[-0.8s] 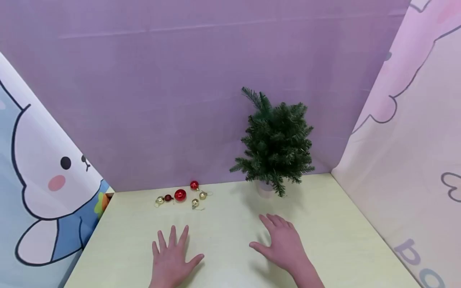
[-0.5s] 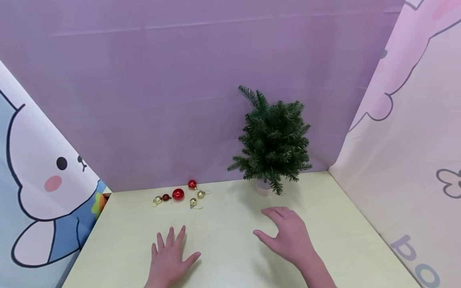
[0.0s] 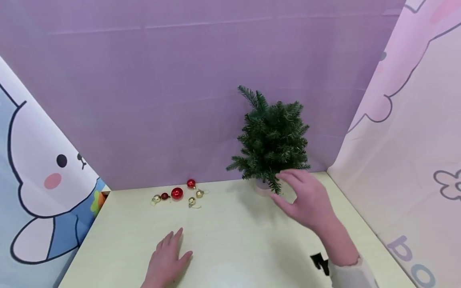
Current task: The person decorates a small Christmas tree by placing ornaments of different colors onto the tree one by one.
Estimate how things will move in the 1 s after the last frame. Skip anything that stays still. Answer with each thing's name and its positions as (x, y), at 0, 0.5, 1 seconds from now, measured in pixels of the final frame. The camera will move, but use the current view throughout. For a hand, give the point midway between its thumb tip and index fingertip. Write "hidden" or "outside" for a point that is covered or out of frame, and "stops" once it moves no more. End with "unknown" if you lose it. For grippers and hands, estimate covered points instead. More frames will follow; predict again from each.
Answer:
right hand: (273, 186) (284, 133) (287, 101)

